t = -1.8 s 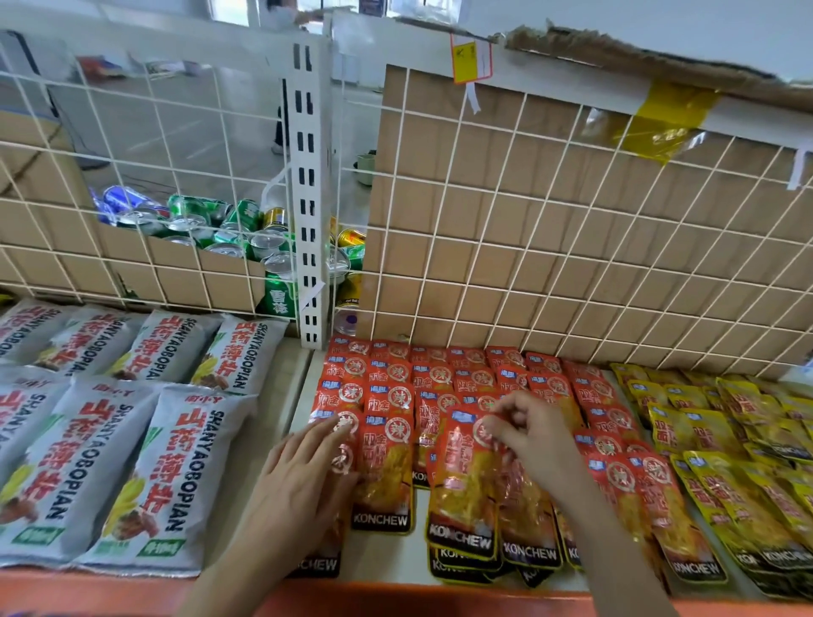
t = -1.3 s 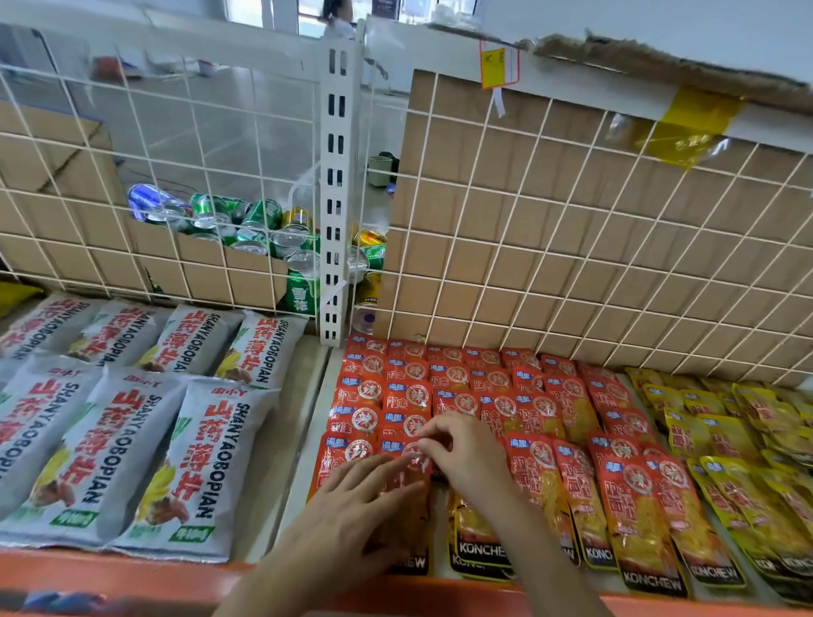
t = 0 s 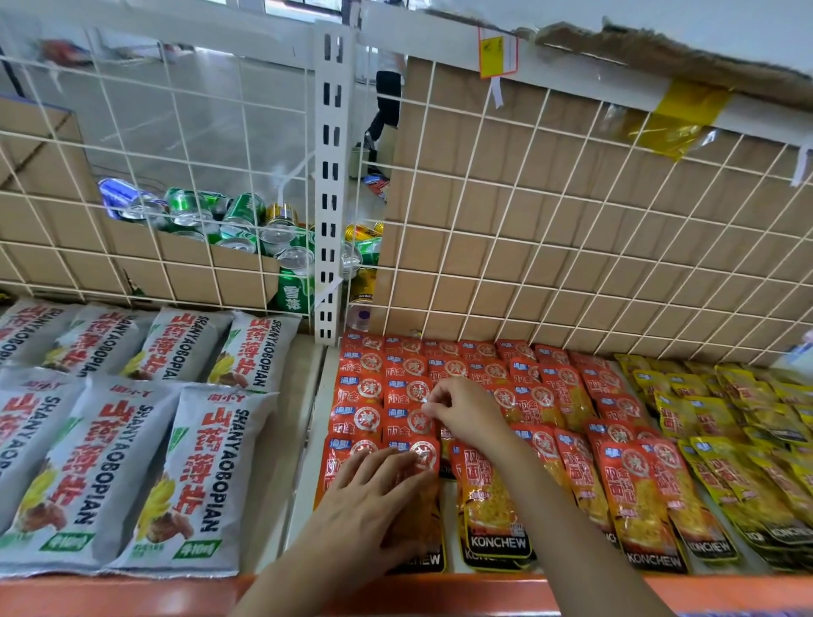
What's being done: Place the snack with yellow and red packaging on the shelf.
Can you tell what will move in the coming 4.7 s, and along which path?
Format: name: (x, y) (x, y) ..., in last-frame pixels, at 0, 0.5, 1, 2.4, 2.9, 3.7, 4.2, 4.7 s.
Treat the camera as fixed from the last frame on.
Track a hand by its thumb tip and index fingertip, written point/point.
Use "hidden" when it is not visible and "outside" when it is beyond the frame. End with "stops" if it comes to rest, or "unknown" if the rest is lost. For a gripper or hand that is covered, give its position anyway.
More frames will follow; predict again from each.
red and yellow KONCHEW snack packet: (489, 501) (489, 501) (489, 501) (489, 501) (489, 501) (497, 460) (530, 465) (576, 475)
left hand: (438, 549)/(435, 486) (440, 537)/(431, 478) (448, 528)/(428, 460) (451, 521)/(435, 454) (470, 468)/(459, 449) (462, 402)/(469, 405) (487, 406)/(490, 407) (491, 461)/(484, 418)
right hand: (420, 402)/(426, 408) (417, 401)/(426, 407) (419, 397)/(425, 403) (421, 372)/(424, 377) (491, 385)/(487, 380) (516, 434)/(507, 408) (510, 440)/(511, 427) (566, 441)/(576, 431)

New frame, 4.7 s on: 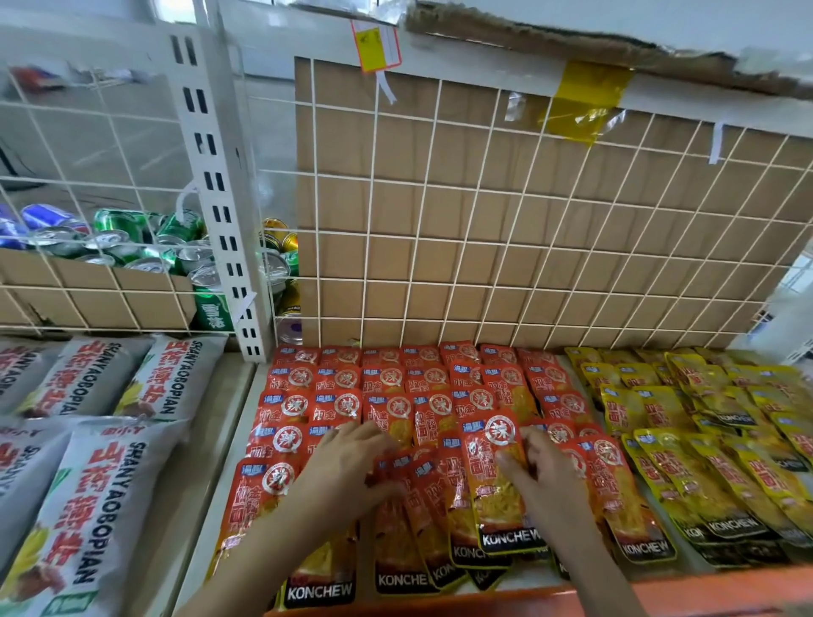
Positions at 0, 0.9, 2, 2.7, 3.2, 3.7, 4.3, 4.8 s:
red and yellow KONCHEW snack packet: (499, 483) (474, 494) (490, 503) (494, 512) stops
red and yellow KONCHEW snack packet: (399, 532) (399, 532) (399, 532) (399, 532) (399, 532) (399, 532) (405, 525) (400, 510)
left hand: (413, 475)/(410, 428) (439, 467)/(436, 420) (414, 414)/(424, 384) (350, 402)/(355, 359) (360, 398)/(356, 363) (409, 491)/(404, 436) (406, 475)/(394, 438) (396, 439)/(401, 432)
right hand: (492, 447)/(502, 435) (475, 463)/(484, 432) (462, 428)/(471, 407) (388, 384)/(395, 386) (387, 380)/(392, 378) (428, 406)/(429, 397) (427, 416)/(430, 414) (430, 413)/(432, 404)

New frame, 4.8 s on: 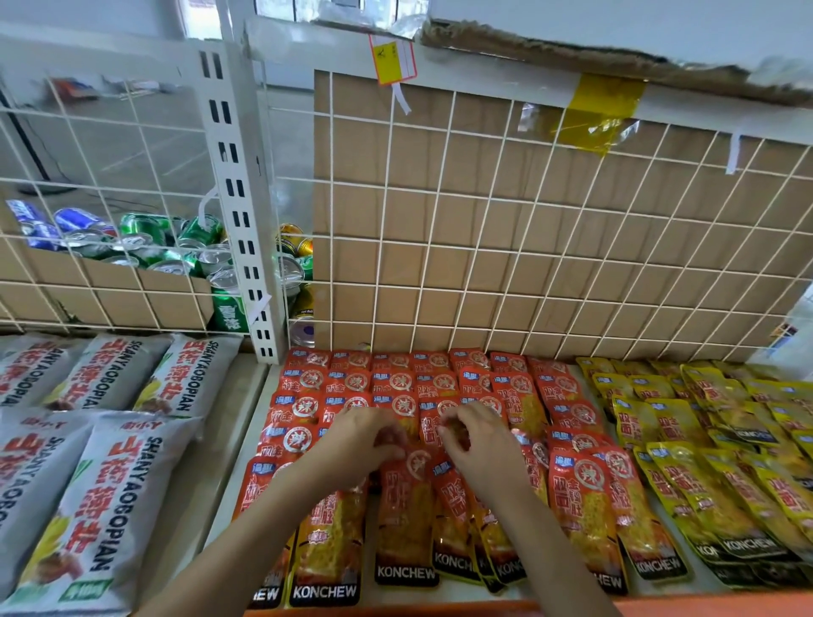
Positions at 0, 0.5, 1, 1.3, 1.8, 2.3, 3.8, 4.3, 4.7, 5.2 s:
red and yellow KONCHEW snack packet: (502, 522) (502, 522) (502, 522) (503, 511) (502, 521) (502, 510) (397, 521) (404, 528) (409, 534) (408, 535)
red and yellow KONCHEW snack packet: (406, 514) (399, 483) (398, 481) (400, 488) (400, 488) (400, 488) (400, 488) hidden hidden hidden
left hand: (405, 443)/(409, 436) (393, 425)/(396, 416) (390, 416)/(396, 413) (440, 466)/(451, 448) (451, 479)/(461, 460) (444, 460)/(449, 440) (404, 511)/(385, 465) (413, 530)/(404, 470) (431, 557)/(415, 478) (433, 567)/(416, 483)
right hand: (439, 419)/(440, 409) (439, 420)/(440, 406) (447, 411)/(445, 408) (491, 433)/(493, 428) (489, 458)/(511, 452) (515, 447)/(518, 447) (430, 508)/(429, 438) (441, 446)/(434, 415) (391, 433)/(388, 417) (387, 418)/(395, 425)

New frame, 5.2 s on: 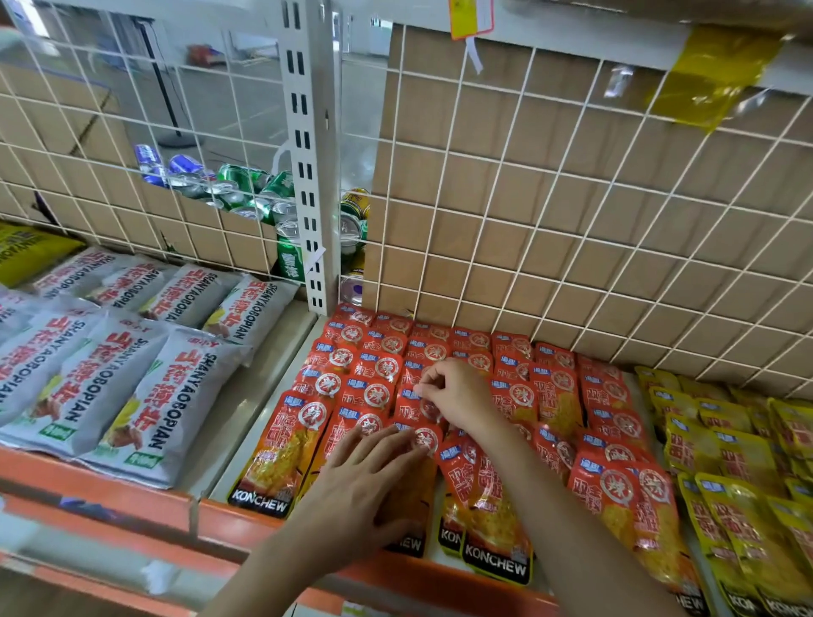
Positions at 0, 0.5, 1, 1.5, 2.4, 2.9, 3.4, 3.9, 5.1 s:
red and yellow KONCHEW snack packet: (498, 515) (498, 515) (498, 515) (498, 515) (508, 508) (507, 503) (518, 494) (524, 476) (563, 507)
red and yellow KONCHEW snack packet: hidden hidden hidden hidden (459, 489) (464, 491) (471, 483) (472, 460) (510, 484)
left hand: (427, 527)/(428, 448) (425, 534)/(425, 454) (424, 527)/(423, 455) (426, 505)/(419, 456) (459, 470)/(480, 414) (466, 434)/(500, 408) (488, 430)/(509, 406) (481, 412)/(494, 386) (462, 456)/(461, 419)
right hand: (413, 383)/(420, 391) (412, 384)/(421, 391) (411, 382)/(418, 392) (410, 380)/(416, 388) (498, 455)/(529, 426) (497, 471)/(537, 427) (502, 456)/(548, 419) (497, 440)/(535, 416) (479, 433)/(476, 396)

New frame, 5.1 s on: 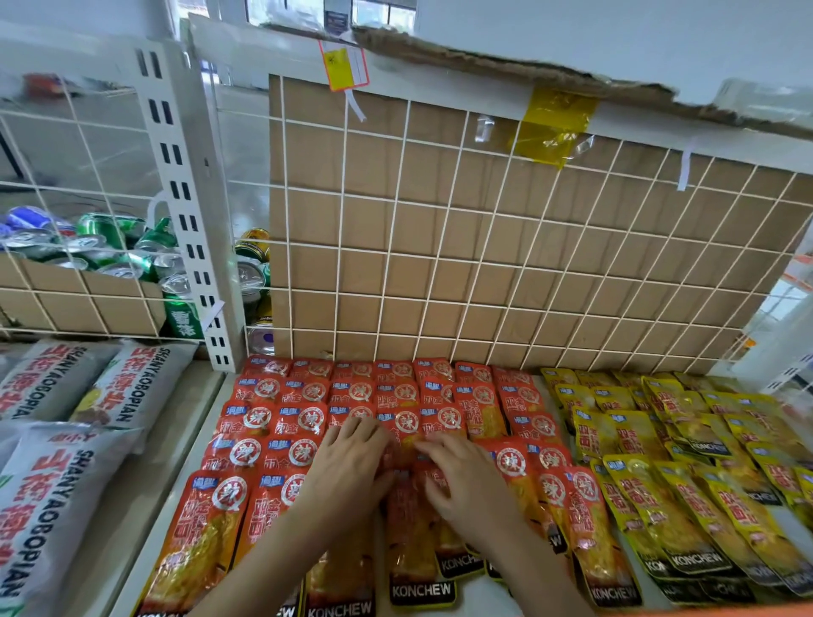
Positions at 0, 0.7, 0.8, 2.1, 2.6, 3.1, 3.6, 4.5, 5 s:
red and yellow KONCHEW snack packet: (502, 522) (491, 530) (498, 539) stops
red and yellow KONCHEW snack packet: (417, 537) (417, 537) (417, 537) (417, 537) (417, 537) (417, 533) (420, 539) (409, 512) (410, 492)
left hand: (402, 495)/(395, 457) (383, 444)/(362, 437) (382, 442)/(361, 433) (385, 445)/(373, 442) (409, 487)/(392, 451) (413, 481)/(398, 434) (408, 463)/(398, 441) (398, 431)/(397, 431) (392, 419)/(388, 416)
right hand: (414, 468)/(406, 429) (413, 469)/(424, 428) (411, 455)/(421, 418) (403, 390)/(407, 390) (415, 476)/(415, 438) (421, 477)/(418, 443) (421, 475)/(420, 447) (416, 463)/(425, 443) (414, 463)/(423, 444)

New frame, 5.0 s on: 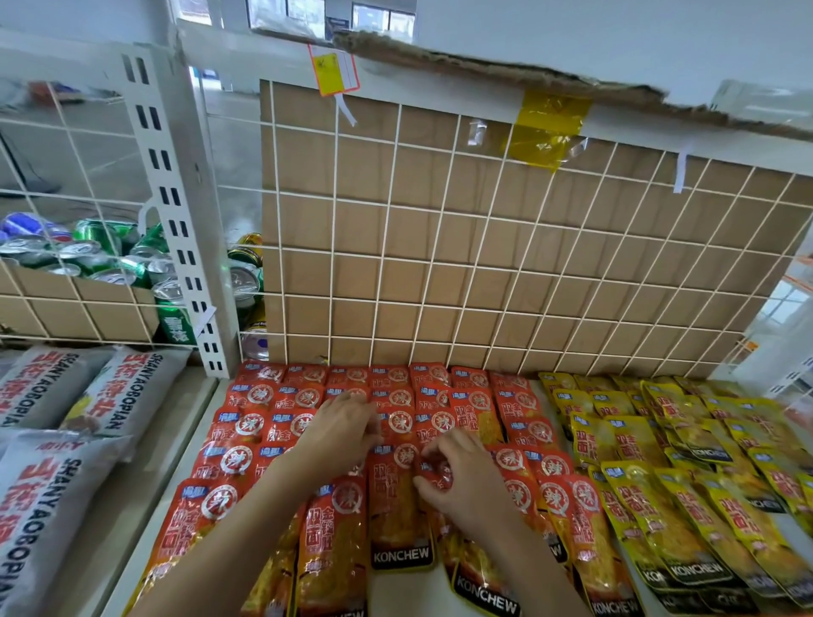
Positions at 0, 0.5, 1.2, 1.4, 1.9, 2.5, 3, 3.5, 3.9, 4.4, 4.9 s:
red and yellow KONCHEW snack packet: (490, 550) (490, 550) (491, 543) (470, 535) (403, 549) stops
red and yellow KONCHEW snack packet: (445, 515) (445, 515) (445, 515) (445, 515) (445, 515) (445, 515) (449, 528) (454, 529) (452, 513) (450, 496) (450, 486)
red and yellow KONCHEW snack packet: (398, 504) (372, 488) (372, 488) (372, 488) (372, 488) (372, 488) (372, 488) (372, 488) hidden hidden hidden
left hand: (386, 426)/(382, 423) (387, 435)/(387, 408) (383, 503)/(352, 477) (381, 500)/(353, 476) (367, 483)/(355, 470) (380, 501)/(371, 482) (419, 607)/(430, 540) (419, 551)/(417, 519) (428, 481)/(402, 417) (429, 453)/(404, 391) (443, 466)/(434, 410)
right hand: (408, 471)/(417, 452) (449, 452)/(450, 427) (485, 473)/(495, 475) (466, 459)/(471, 462) (378, 469)/(385, 470) (410, 445)/(412, 450) (445, 475)/(447, 453) (443, 455)/(445, 437) (447, 447)/(446, 439) (452, 437)/(453, 432) (453, 437)/(454, 430)

